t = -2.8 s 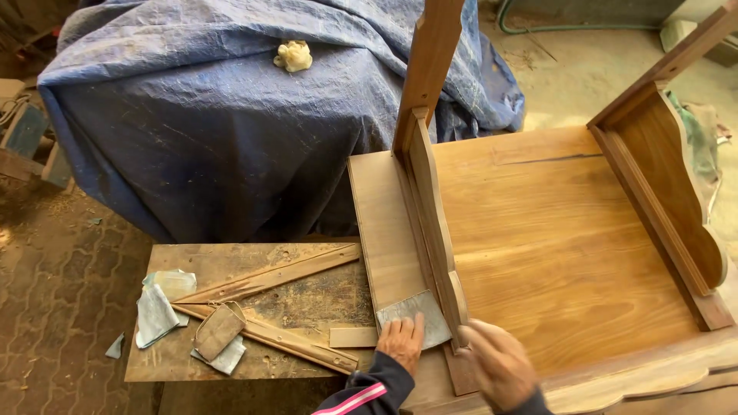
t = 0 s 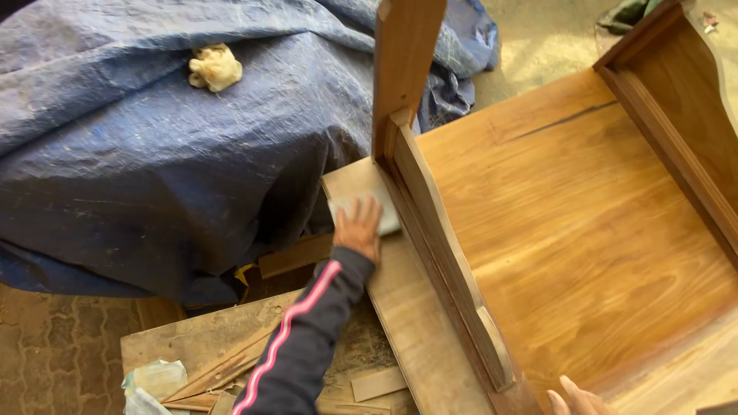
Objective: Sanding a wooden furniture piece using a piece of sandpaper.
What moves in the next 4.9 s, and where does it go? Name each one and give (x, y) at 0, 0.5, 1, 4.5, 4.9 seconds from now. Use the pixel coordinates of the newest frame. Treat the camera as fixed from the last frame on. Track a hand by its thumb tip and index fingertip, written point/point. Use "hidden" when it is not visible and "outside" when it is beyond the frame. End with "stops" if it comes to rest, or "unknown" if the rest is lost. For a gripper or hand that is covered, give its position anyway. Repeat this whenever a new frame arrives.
grey sandpaper sheet: (364, 214) (375, 277) (398, 316) (371, 256) (445, 385)
left hand: (374, 248)/(381, 210) (389, 312)/(399, 274) (405, 350)/(427, 322) (392, 283)/(398, 253) (443, 395)/(459, 363)
right hand: (558, 390)/(569, 381) (547, 392)/(560, 379) (544, 398)/(555, 385) (549, 387)/(558, 374) (544, 388)/(554, 375)

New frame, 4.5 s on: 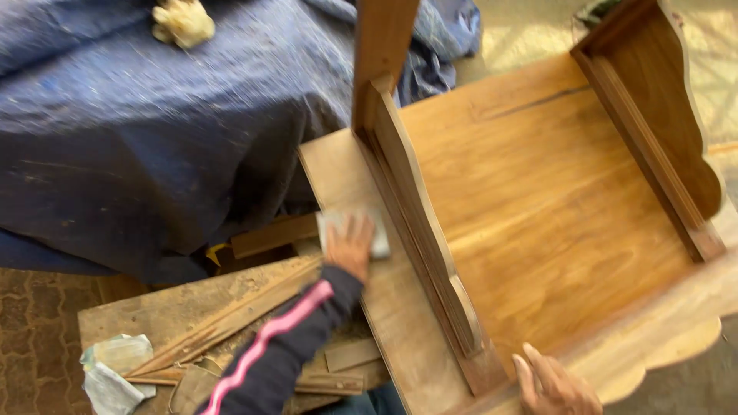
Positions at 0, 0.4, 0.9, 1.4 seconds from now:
grey sandpaper sheet: (353, 234) (421, 359) (405, 367) (395, 367)
left hand: (372, 262)/(379, 231) (419, 369)/(435, 338) (394, 388)/(421, 361) (380, 401)/(421, 381)

